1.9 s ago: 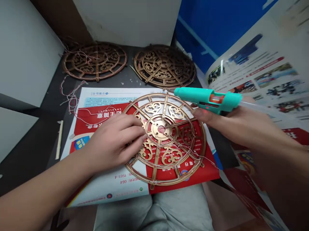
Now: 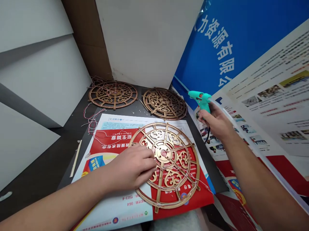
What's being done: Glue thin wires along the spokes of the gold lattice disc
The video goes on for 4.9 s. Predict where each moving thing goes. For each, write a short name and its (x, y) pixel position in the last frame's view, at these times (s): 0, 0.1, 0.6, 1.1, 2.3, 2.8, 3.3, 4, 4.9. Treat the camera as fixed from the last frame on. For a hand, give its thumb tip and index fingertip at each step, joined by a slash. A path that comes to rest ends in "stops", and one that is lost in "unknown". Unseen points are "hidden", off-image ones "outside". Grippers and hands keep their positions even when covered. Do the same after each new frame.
teal hot glue gun: hidden (207, 101) (202, 104) (179, 104) (160, 115) (159, 117) (154, 113) (153, 114) (152, 117)
left hand: (154, 168)/(153, 171) (155, 167)/(153, 171) (154, 168)/(151, 172) (154, 168)/(151, 172) (157, 189)/(153, 190) (157, 188)/(154, 190) (156, 188)/(151, 190) (157, 187)/(152, 189) (157, 186)/(154, 187)

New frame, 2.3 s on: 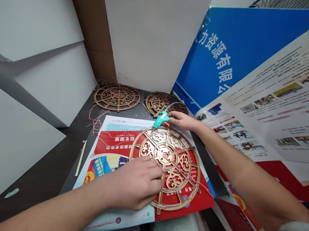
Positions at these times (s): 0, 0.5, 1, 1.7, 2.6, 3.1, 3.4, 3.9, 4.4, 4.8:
teal hot glue gun: (162, 119) (161, 120) (156, 116) (156, 117) (154, 120) (166, 102) (174, 103) (164, 109) (154, 118) (154, 120)
right hand: (166, 120)/(166, 119) (164, 122)/(166, 119) (158, 118)/(161, 117) (158, 120)/(161, 119) (157, 122)/(161, 121) (172, 107)/(172, 107) (179, 111)/(179, 109) (165, 113)/(169, 114) (156, 120)/(161, 120) (157, 122)/(161, 119)

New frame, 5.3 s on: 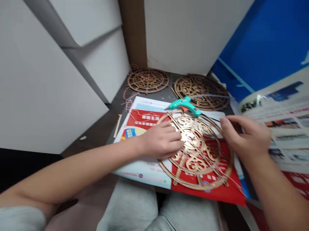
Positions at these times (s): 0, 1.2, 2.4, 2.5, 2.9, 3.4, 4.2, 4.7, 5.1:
thin red and white wire: (217, 169) (202, 157) (200, 154) (200, 154) (199, 153) (201, 151) (190, 139) (194, 144) (164, 142)
left hand: (181, 148)/(178, 148) (174, 147)/(168, 149) (177, 146)/(171, 149) (177, 146)/(172, 149) (178, 146)/(173, 149) (177, 147)/(174, 151) (186, 134)/(182, 137) (181, 130)/(178, 132) (174, 125)/(173, 127)
right hand: (223, 120)/(222, 122) (205, 159)/(202, 156) (203, 153)/(202, 153) (202, 153)/(202, 154) (201, 151)/(201, 153) (203, 147)/(202, 150) (188, 128)/(187, 123) (199, 164)/(204, 173) (157, 190)/(156, 179)

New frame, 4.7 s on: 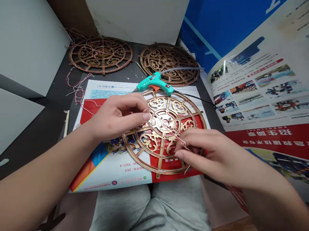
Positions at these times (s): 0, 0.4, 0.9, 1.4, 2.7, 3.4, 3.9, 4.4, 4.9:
thin red and white wire: (169, 130) (129, 139) (126, 146) (122, 151) (127, 145) (130, 142) (127, 143) (114, 158) (109, 160)
left hand: (150, 117)/(147, 120) (141, 113)/(140, 115) (136, 114)/(136, 115) (144, 113)/(137, 115) (141, 108)/(138, 109) (142, 112)/(139, 110) (139, 114)/(138, 114) (130, 119)/(130, 122) (119, 123)/(123, 130)
right hand: (177, 153)/(182, 159) (126, 211)/(128, 191) outside (145, 149)/(141, 151) (222, 220)/(214, 212) (275, 200)/(250, 181) (222, 208)/(227, 208) (189, 90)/(188, 97) (155, 84)/(166, 87)

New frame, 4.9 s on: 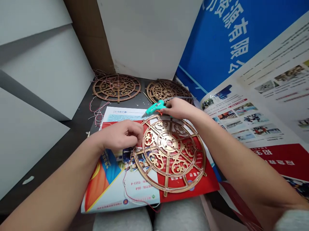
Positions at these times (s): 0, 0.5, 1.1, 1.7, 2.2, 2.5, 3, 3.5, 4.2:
teal hot glue gun: (157, 107) (198, 122) (201, 147) (202, 154) (202, 155) stops
left hand: (135, 143)/(137, 149) (136, 133)/(137, 137) (147, 136)/(139, 135) stops
right hand: (160, 111)/(169, 113) (200, 130)/(200, 130) (205, 157)/(207, 153) (205, 167)/(209, 162) (205, 168)/(210, 162) stops

